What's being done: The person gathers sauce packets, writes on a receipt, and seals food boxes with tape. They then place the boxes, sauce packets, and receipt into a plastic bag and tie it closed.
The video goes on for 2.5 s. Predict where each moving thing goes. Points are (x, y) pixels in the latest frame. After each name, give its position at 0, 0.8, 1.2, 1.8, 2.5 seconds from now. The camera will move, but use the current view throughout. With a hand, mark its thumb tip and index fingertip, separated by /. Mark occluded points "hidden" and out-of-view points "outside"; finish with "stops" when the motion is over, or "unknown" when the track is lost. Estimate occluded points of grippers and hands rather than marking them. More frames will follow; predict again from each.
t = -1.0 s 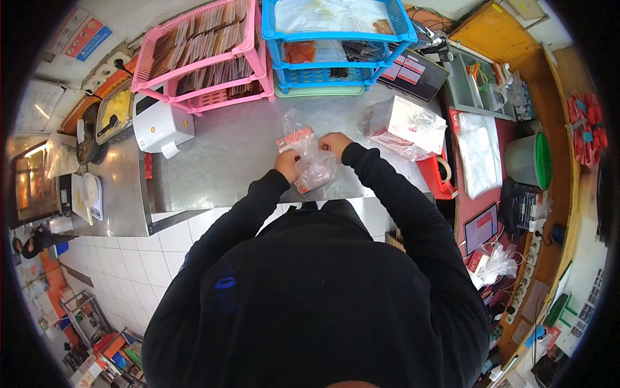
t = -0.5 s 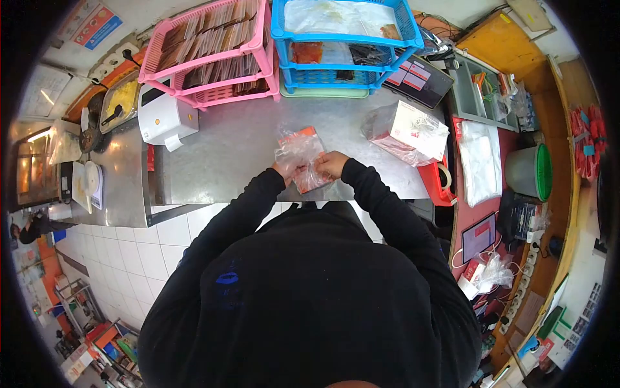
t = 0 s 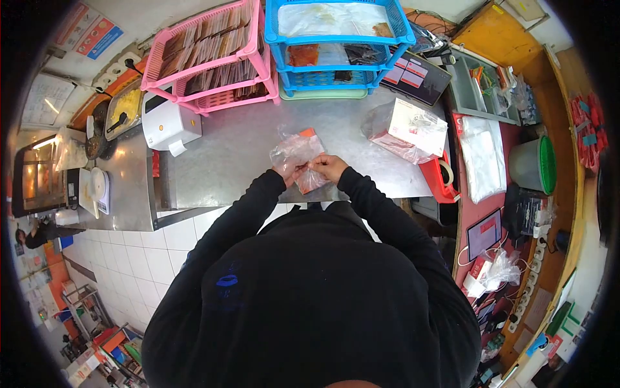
clear plastic bag: (296, 159) (298, 158) (299, 155) (360, 189) (418, 139)
orange food box: (306, 161) (306, 161) (306, 161) (360, 178) (422, 174)
white food box in plastic wrap: (411, 131) (411, 131) (411, 131) (413, 130) (429, 136)
red tape dispenser: (441, 178) (441, 178) (441, 178) (441, 178) (427, 172)
left hand: (303, 158)/(306, 157) (302, 159)/(305, 158) (303, 160)/(306, 156) (347, 186)/(360, 175) (419, 144)/(420, 133)
right hand: (309, 165)/(310, 167) (313, 164)/(313, 161) (319, 181)/(318, 181) (420, 130)/(429, 125) (453, 186)/(456, 186)

